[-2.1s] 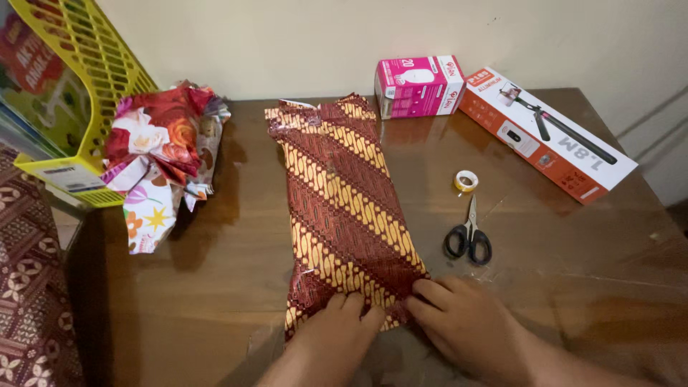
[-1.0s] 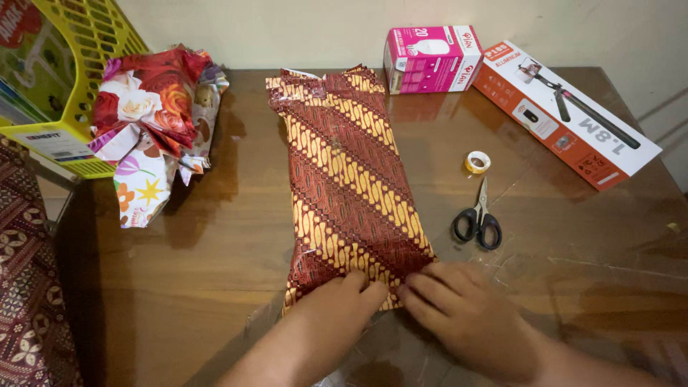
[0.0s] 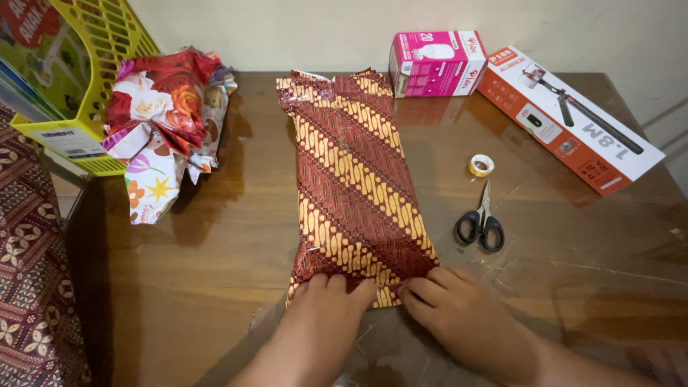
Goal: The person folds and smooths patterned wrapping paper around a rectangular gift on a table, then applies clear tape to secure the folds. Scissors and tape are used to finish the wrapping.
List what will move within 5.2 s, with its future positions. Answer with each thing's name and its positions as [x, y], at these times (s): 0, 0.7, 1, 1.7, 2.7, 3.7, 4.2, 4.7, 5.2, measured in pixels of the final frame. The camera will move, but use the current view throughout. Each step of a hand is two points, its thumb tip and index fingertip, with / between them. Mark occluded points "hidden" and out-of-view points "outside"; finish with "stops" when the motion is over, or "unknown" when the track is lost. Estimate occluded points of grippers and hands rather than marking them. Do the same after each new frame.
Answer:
left hand: [348, 312]/[362, 295] [328, 311]/[330, 295] [318, 307]/[317, 294] [299, 303]/[282, 295] [359, 344]/[365, 300] [358, 336]/[348, 300] [362, 338]/[361, 304] [364, 338]/[361, 303] [397, 328]/[390, 310]
right hand: [423, 318]/[404, 296] [421, 311]/[404, 296] [421, 311]/[403, 296] [418, 311]/[401, 295] [413, 328]/[388, 297] [424, 328]/[397, 301] [418, 322]/[393, 303] [436, 309]/[425, 295] [451, 268]/[451, 267]

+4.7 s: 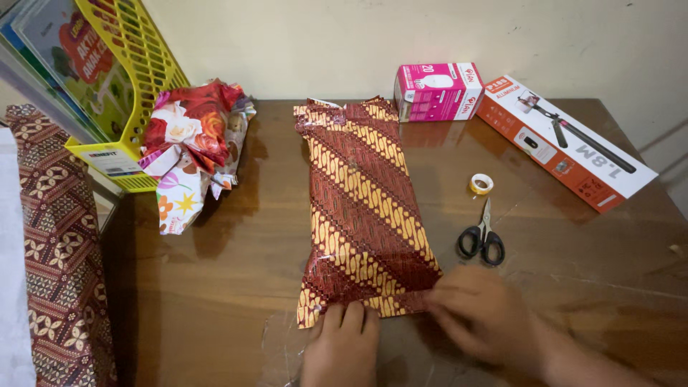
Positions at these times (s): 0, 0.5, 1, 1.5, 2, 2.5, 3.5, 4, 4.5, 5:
gift wrapped in brown and gold batik paper: [361, 209] [362, 211] [360, 203] [364, 208] [371, 201] [368, 197] [327, 175] [335, 210] [333, 235] [329, 236]
left hand: [372, 342]/[369, 309] [403, 333]/[396, 317] [404, 319]/[397, 305] [409, 309]/[409, 289] [412, 309]/[417, 291] [362, 243]/[339, 210] [316, 217]/[344, 204] [279, 211]/[298, 210] [291, 317]/[281, 290] [297, 379]/[300, 362]
right hand: [437, 310]/[427, 297] [451, 273]/[450, 272] [439, 282]/[445, 275] [446, 275]/[450, 236] [461, 285]/[456, 267] [455, 281]/[454, 280] [381, 313]/[382, 308] [338, 353]/[329, 332] outside/[310, 374] outside/[322, 377]

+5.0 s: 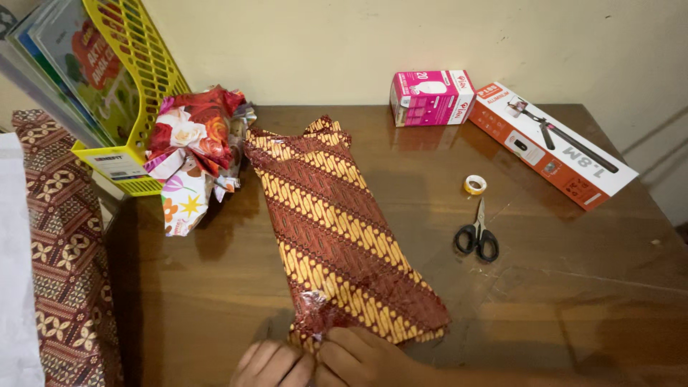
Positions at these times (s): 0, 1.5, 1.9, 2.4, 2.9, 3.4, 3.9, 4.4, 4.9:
left hand: [303, 370]/[306, 354] [336, 343]/[350, 313] [312, 346]/[299, 333] [308, 330]/[285, 333] [309, 322]/[280, 333] [302, 313]/[284, 314] [293, 327]/[287, 320] [287, 325]/[283, 322] [336, 346]/[325, 340]
right hand: [332, 379]/[328, 366] [415, 313]/[413, 303] [415, 311]/[416, 303] [413, 307]/[411, 299] [410, 302]/[422, 284] [405, 300]/[413, 301] [407, 297]/[421, 298] [412, 303]/[426, 302] [408, 306]/[422, 306]

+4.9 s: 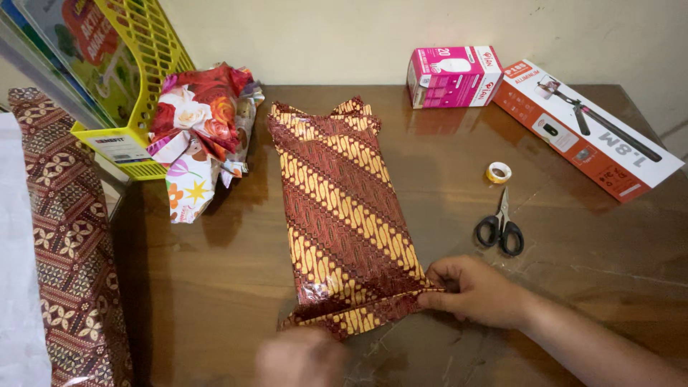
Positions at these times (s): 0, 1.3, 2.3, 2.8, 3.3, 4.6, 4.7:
gift wrapped in brown and gold batik paper: [342, 213] [348, 208] [351, 210] [353, 205] [360, 204] [370, 201] [372, 221]
left hand: [343, 343]/[332, 336] [379, 312]/[369, 298] [394, 323]/[387, 296] [350, 247]/[327, 222] [347, 238]/[308, 198] [341, 238]/[377, 211] [305, 223]/[369, 213]
right hand: [421, 301]/[435, 302] [420, 295]/[429, 293] [430, 300]/[419, 287] [437, 284]/[432, 274] [449, 269]/[444, 259] [431, 348]/[453, 310] [428, 362]/[439, 318]

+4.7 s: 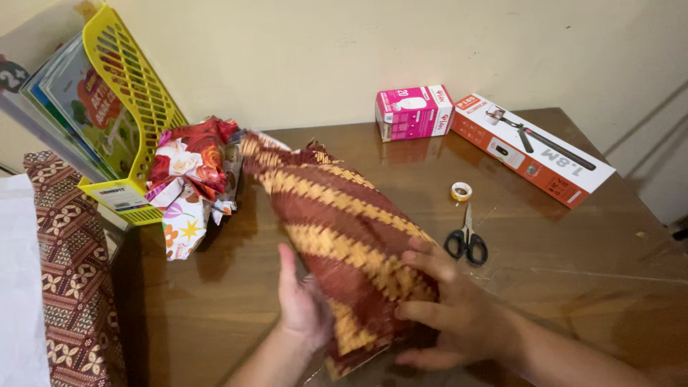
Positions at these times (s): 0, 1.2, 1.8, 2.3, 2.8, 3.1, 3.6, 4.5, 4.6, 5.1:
gift wrapped in brown and gold batik paper: [346, 239] [324, 236] [321, 232] [324, 224] [327, 221] [325, 221] [329, 221] stops
left hand: [291, 246]/[347, 234] [357, 351]/[356, 322] [350, 337]/[349, 315] [331, 336]/[326, 314] [318, 320]/[304, 312] [308, 312]/[294, 311] [302, 329]/[301, 315] [297, 320]/[298, 311] [297, 319]/[297, 309] [299, 311]/[294, 305]
right hand: [402, 356]/[402, 311] [399, 342]/[380, 321] [394, 329]/[376, 304] [395, 306]/[379, 295] [389, 306]/[385, 292] [398, 300]/[399, 284] [407, 290]/[401, 283] [405, 295]/[397, 285] [408, 292]/[396, 281] [400, 282]/[401, 267]

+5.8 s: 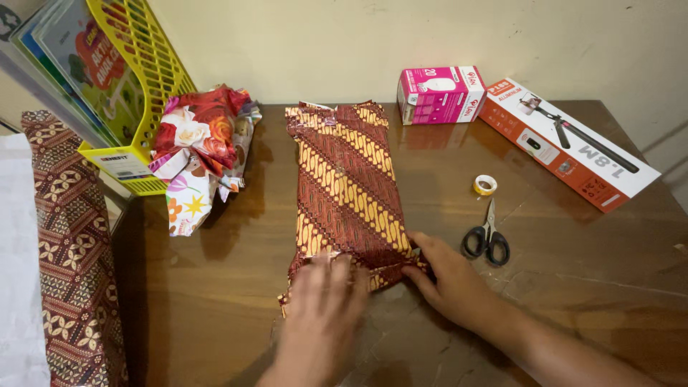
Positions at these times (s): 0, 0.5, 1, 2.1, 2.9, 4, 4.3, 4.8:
gift wrapped in brown and gold batik paper: [347, 200] [349, 194] [345, 191] [348, 188] [348, 190] [353, 193] stops
left hand: [347, 303]/[352, 264] [366, 291]/[374, 236] [353, 264]/[369, 230] [320, 283]/[334, 223] [353, 272]/[338, 217] [354, 264]/[369, 227] stops
right hand: [407, 270]/[410, 233] [408, 270]/[409, 233] [409, 279]/[415, 231] [394, 269]/[377, 226] [393, 273]/[377, 228] [397, 277]/[409, 205] [403, 281]/[414, 246] [405, 274]/[404, 246]

